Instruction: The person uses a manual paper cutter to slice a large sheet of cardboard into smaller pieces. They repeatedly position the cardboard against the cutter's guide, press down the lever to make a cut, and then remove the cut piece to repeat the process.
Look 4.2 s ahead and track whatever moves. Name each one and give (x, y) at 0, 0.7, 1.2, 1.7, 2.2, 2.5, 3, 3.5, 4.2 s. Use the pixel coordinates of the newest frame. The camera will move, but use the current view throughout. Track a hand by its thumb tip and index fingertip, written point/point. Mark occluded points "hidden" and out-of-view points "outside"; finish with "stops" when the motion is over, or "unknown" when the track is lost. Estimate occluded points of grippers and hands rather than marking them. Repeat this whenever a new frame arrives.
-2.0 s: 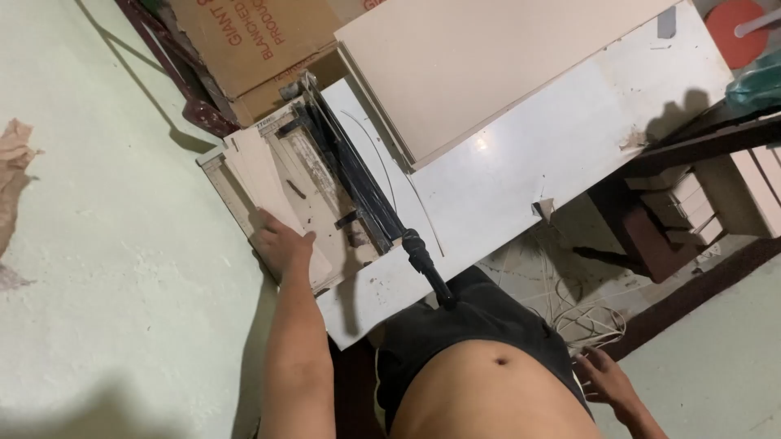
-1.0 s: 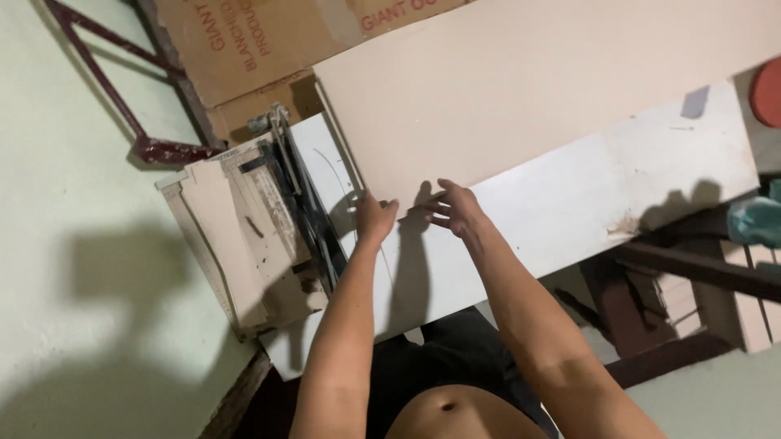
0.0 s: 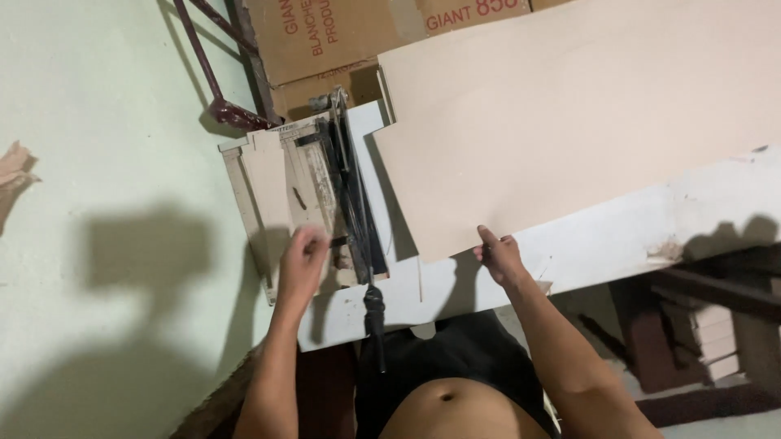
large beige cardboard sheet: (598, 128) (554, 157) (538, 150) (554, 149) (554, 149) (553, 157) (539, 170) (524, 152) (535, 146)
paper cutter lever with black handle: (364, 250) (364, 250) (364, 250) (373, 220) (371, 243) (371, 243) (371, 243) (371, 243) (357, 231)
beige cardboard strip: hidden hidden hidden (354, 192) (346, 196) (273, 194) (265, 192) stops
left hand: (329, 240)/(327, 236) (344, 258)/(341, 239) (357, 240)/(344, 193) (361, 244)/(348, 193) (364, 261)/(360, 261) (300, 262)/(307, 249) (296, 213)/(257, 183) (363, 238)/(348, 187) (368, 239)/(377, 205)
right hand: (479, 230)/(483, 238) (415, 242)/(414, 255) (406, 246)/(406, 264) (393, 310)/(396, 277) (417, 263)/(435, 259) (460, 232)/(464, 238) (439, 247)/(437, 257) (429, 237)/(427, 254) (349, 327)/(387, 283)

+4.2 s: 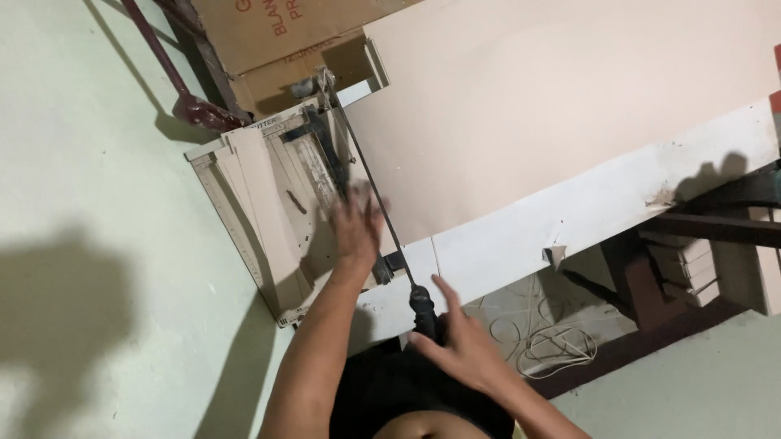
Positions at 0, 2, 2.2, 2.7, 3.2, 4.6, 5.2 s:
large beige cardboard sheet: (567, 110) (567, 110) (572, 115) (544, 123) (539, 126) (563, 137) (559, 144)
beige cardboard strip: hidden (335, 195) (296, 198) (294, 197) (294, 197) hidden hidden
left hand: (382, 235)/(386, 197) (371, 267)/(372, 269) (319, 271)/(329, 269) (381, 228)/(356, 182) (390, 240)/(357, 183) (333, 275)/(339, 267) (353, 219)/(351, 198)
right hand: (411, 338)/(434, 281) (477, 214)/(486, 219) (488, 219)/(490, 226) (460, 225)/(457, 232) (454, 225)/(451, 236) (473, 240)/(476, 246) (492, 247)/(496, 256)

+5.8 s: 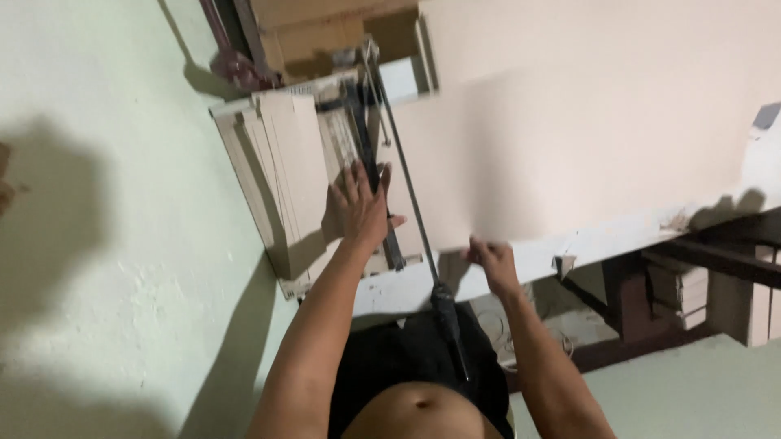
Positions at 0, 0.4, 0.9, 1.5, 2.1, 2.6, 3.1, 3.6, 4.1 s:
large beige cardboard sheet: (555, 146) (569, 139) (569, 139) (569, 139) (559, 167) (560, 139) (579, 148) (579, 148) (564, 157)
beige cardboard strip: hidden hidden hidden (397, 182) (322, 188) (328, 186) (328, 186) (328, 186) hidden
beige cardboard strip: hidden hidden hidden hidden hidden hidden (396, 183) (363, 185) (316, 176)
left hand: (405, 224)/(384, 178) (394, 229)/(379, 173) (408, 233)/(391, 181) (401, 241)/(405, 246) (334, 277)/(336, 279) (404, 224)/(379, 172) (399, 223)/(383, 163) (388, 253)/(384, 260) (399, 224)/(385, 195)
right hand: (470, 247)/(467, 256) (448, 258)/(454, 258) (424, 318)/(437, 280) (498, 219)/(494, 232) (476, 253)/(474, 260) (465, 230)/(462, 244) (432, 302)/(436, 266) (501, 220)/(496, 224) (484, 237)/(481, 244)

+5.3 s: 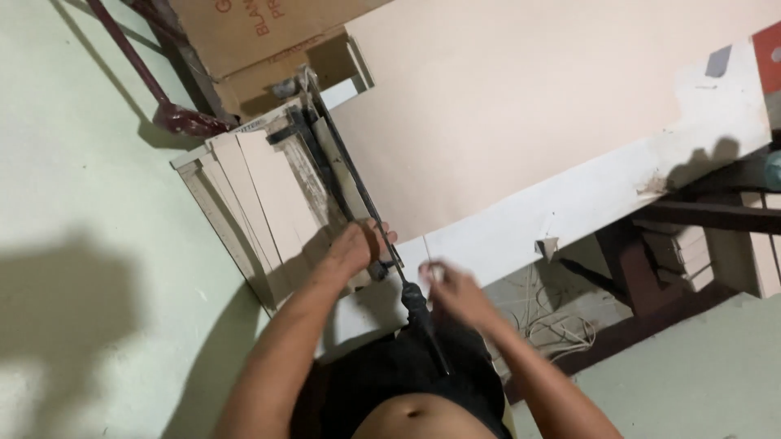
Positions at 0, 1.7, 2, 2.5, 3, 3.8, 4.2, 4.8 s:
large beige cardboard sheet: (512, 128) (512, 128) (512, 128) (438, 134) (485, 124) (487, 132) stops
paper cutter lever with black handle: (386, 238) (384, 232) (387, 237) (387, 237) (387, 237) (387, 237) (378, 217) (389, 236)
beige cardboard strip: (347, 183) (268, 201) (268, 201) hidden hidden hidden hidden hidden
beige cardboard strip: hidden (348, 181) (305, 201) (267, 203) (267, 203) (267, 203) (267, 203) hidden
beige cardboard strip: hidden hidden hidden hidden hidden hidden (354, 192) (310, 210)
left hand: (387, 245)/(385, 245) (365, 201)/(367, 189) (352, 276)/(350, 282) (345, 221)/(332, 193) (354, 220)/(338, 194) (365, 234)/(340, 183) (368, 236)/(341, 183) (357, 265)/(352, 275)
right hand: (423, 277)/(422, 265) (419, 297)/(425, 269) (457, 201)/(467, 210) (426, 234)/(428, 233) (465, 218)/(465, 219) (423, 235)/(428, 255) (406, 303)/(410, 268) (454, 209)/(458, 214)

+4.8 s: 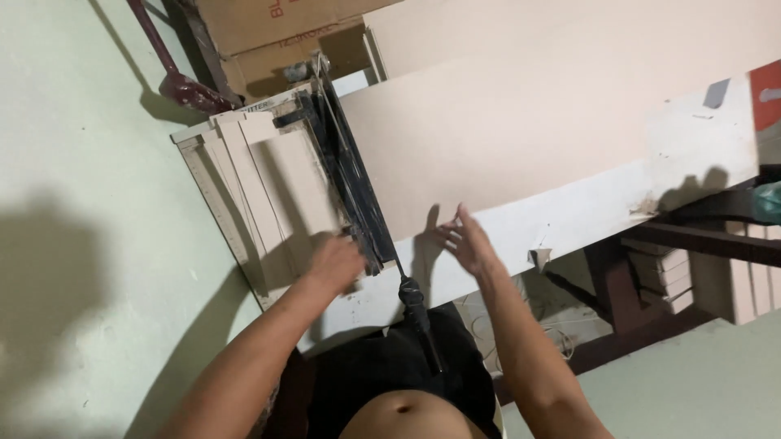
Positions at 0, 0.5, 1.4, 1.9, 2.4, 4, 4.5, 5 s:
large beige cardboard sheet: (500, 134) (503, 126) (473, 128) (481, 125) (481, 125) (481, 125) (469, 158) (458, 139)
paper cutter lever with black handle: (387, 229) (387, 229) (387, 229) (377, 202) (388, 231) stops
beige cardboard strip: (307, 198) (277, 179) (277, 179) (277, 179) (277, 179) hidden hidden hidden
beige cardboard strip: hidden hidden hidden (354, 171) (323, 188) (271, 174) stops
beige cardboard strip: hidden hidden hidden hidden hidden (350, 174) (298, 193) (297, 197)
left hand: (351, 257)/(344, 266) (343, 238)/(340, 228) (365, 224)/(342, 174) (363, 227)/(342, 173) (360, 263)/(356, 266) (379, 228)/(380, 231) (336, 239)/(342, 218) (368, 229)/(346, 175)
right hand: (453, 209)/(456, 215) (471, 203)/(479, 206) (435, 217)/(434, 230) (399, 296)/(405, 263) (449, 219)/(456, 218) (429, 250)/(435, 244) (449, 236)/(452, 236) (421, 235)/(420, 242)

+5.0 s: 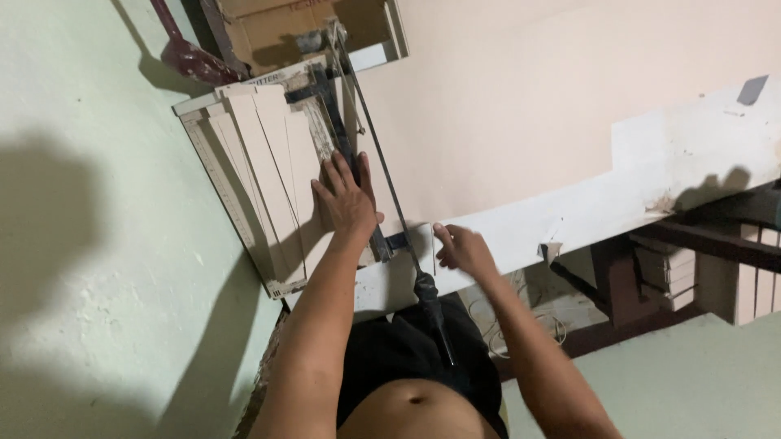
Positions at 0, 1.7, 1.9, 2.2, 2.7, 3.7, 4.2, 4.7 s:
large beige cardboard sheet: (482, 128) (649, 161) (622, 193) (558, 168) (544, 150) (482, 136) (469, 120) (469, 120)
paper cutter lever with black handle: (403, 222) (403, 222) (403, 222) (403, 222) (403, 222) (403, 222) (403, 222) (391, 191)
beige cardboard strip: hidden (313, 206) (270, 193) (284, 188) stops
left hand: (379, 217)/(359, 159) (350, 307)/(344, 308) (327, 282)/(319, 267) (348, 273)/(351, 254) (360, 332)/(354, 320) (381, 235)/(371, 209) (376, 211)/(354, 148) (378, 210)/(356, 150)
right hand: (436, 227)/(433, 233) (759, 220)/(750, 227) (771, 173)/(772, 175) (616, 84)/(630, 45) (524, 228)/(546, 234) (441, 215)/(439, 228) (421, 229)/(423, 238) (411, 289)/(417, 254)

